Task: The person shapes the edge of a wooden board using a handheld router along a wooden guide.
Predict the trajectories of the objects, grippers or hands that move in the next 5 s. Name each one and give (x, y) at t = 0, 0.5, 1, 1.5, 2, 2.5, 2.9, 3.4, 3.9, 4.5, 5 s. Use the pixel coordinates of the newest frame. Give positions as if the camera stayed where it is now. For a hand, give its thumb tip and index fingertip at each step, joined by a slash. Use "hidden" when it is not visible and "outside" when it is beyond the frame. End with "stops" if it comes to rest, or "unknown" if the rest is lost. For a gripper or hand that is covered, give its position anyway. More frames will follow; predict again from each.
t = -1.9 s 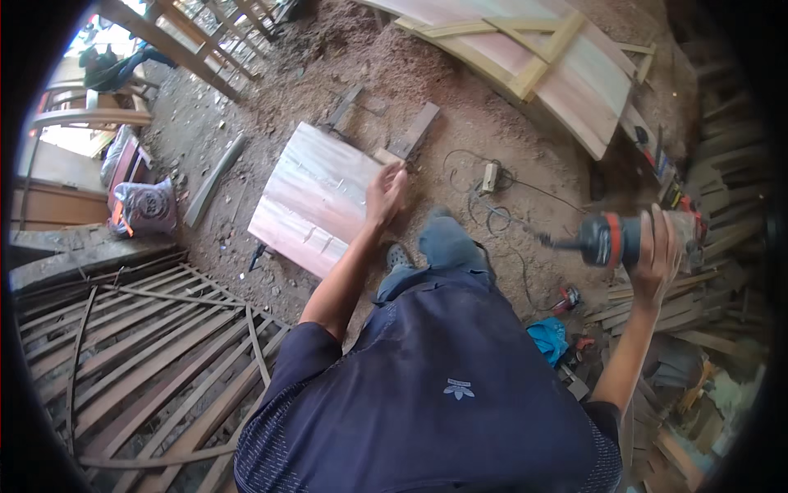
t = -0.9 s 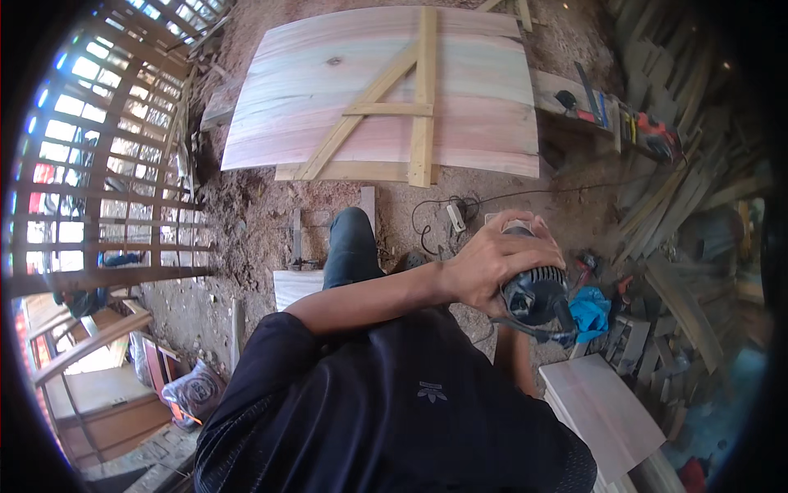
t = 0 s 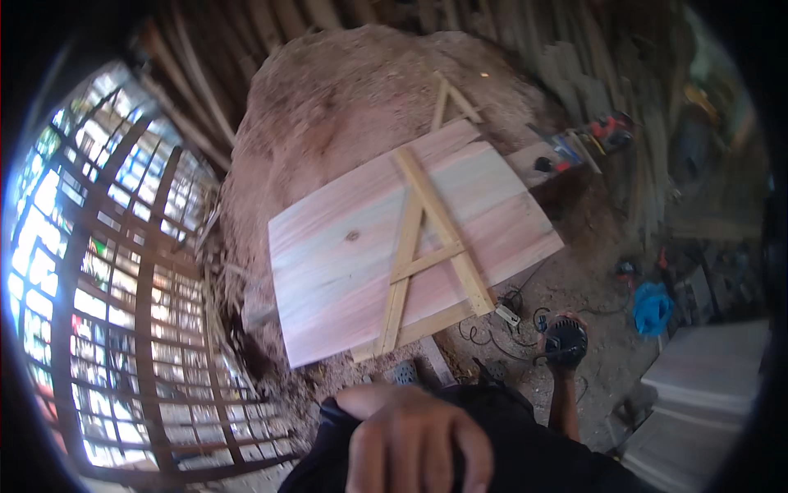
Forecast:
gray and red handheld router: (565, 341) (572, 328) (578, 316) (552, 283) (558, 312) (583, 339) (580, 338) (578, 328) (572, 332) (577, 332) (575, 324)
left hand: outside (454, 482)/(475, 469) outside unknown
right hand: (546, 334)/(563, 318) (525, 326)/(536, 309) (525, 316)/(533, 297) (516, 305)/(521, 285) (532, 325)/(539, 303) (550, 345)/(567, 320) (551, 348)/(568, 321) (548, 341)/(566, 315) (547, 347)/(560, 320) (545, 344)/(560, 319) (537, 336)/(556, 309)

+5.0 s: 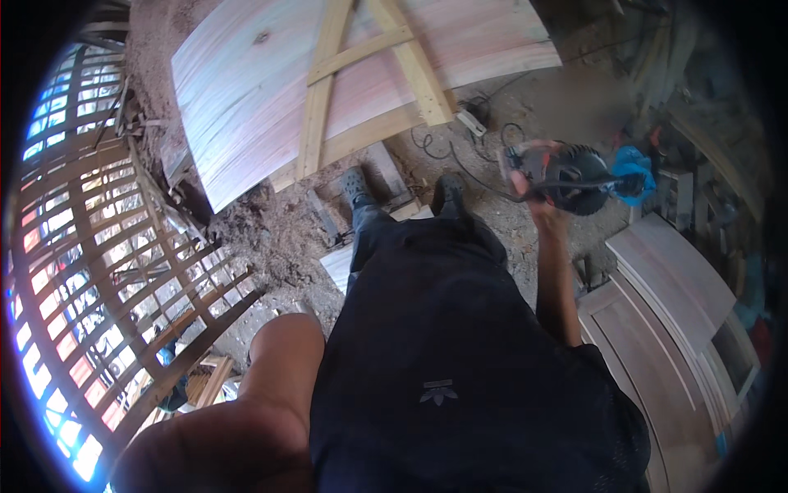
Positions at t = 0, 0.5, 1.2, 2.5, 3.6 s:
gray and red handheld router: (568, 176) (583, 148) (561, 178) (538, 262) (509, 120)
right hand: (512, 175)/(543, 144) (521, 148)/(560, 110) (507, 181)/(537, 146) (505, 224)/(542, 206) (466, 119)/(497, 87)

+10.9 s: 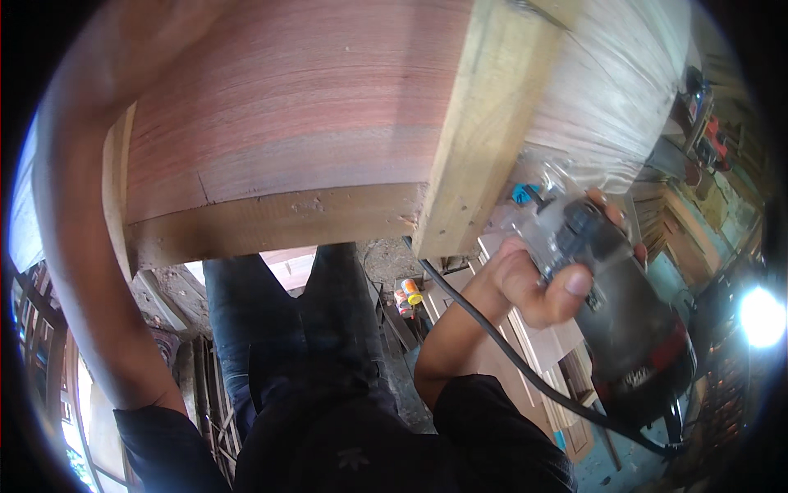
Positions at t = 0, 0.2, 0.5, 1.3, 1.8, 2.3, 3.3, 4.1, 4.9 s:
gray and red handheld router: (612, 302) (608, 297) (605, 269) (530, 441) (517, 479) (517, 488) (502, 474) (557, 320) (590, 302)
right hand: (579, 272)/(647, 241) (518, 215)/(617, 205) (558, 225)/(620, 198) (517, 367)/(550, 347) (524, 427)/(554, 423) (523, 441)/(559, 441) (478, 452)/(546, 461) (486, 264)/(565, 281) (546, 266)/(616, 237)

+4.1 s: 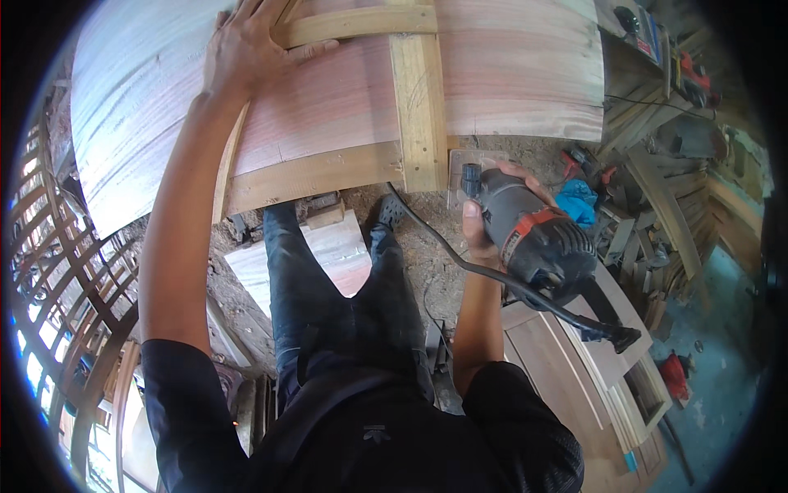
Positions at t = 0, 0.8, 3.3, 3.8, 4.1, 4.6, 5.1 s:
gray and red handheld router: (527, 229) (546, 202) (579, 171) (581, 161) (579, 152) (573, 144) (577, 138)
right hand: (460, 201)/(500, 178) (489, 177)/(559, 152) (530, 148)/(573, 104) (529, 139)/(574, 95) (524, 130)/(580, 95) (502, 117)/(575, 91) (500, 106)/(572, 83)

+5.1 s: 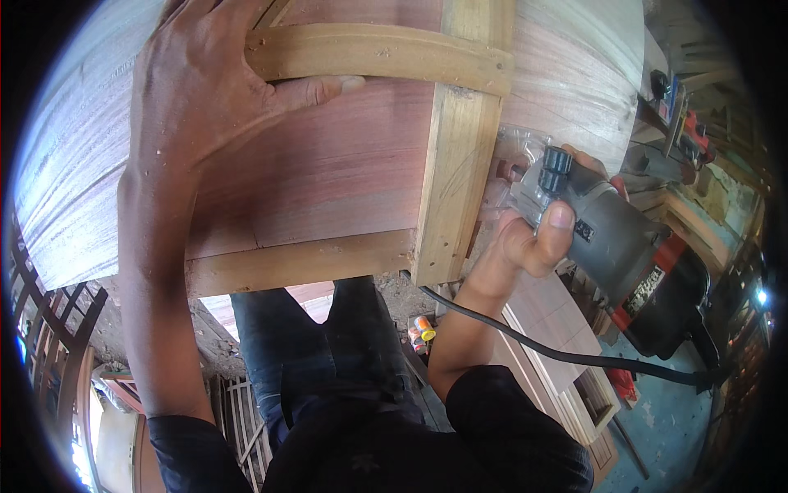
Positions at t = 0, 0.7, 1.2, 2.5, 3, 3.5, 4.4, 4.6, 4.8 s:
gray and red handheld router: (616, 246) (615, 230) (613, 184) (614, 131) (612, 116) (614, 97) (624, 64) (625, 55) (626, 48)
left hand: (325, 78)/outside (331, 74)/outside (338, 73)/outside (355, 81)/outside (351, 83)/outside (336, 82)/outside (354, 80)/outside stops
right hand: (555, 199)/(617, 172) (552, 174)/(616, 156) (555, 138)/(616, 128) (548, 82)/(609, 83) (551, 69)/(612, 78) (550, 49)/(607, 56) (560, 16)/(615, 31) (560, 8)/(616, 24) (557, 1)/(613, 17)

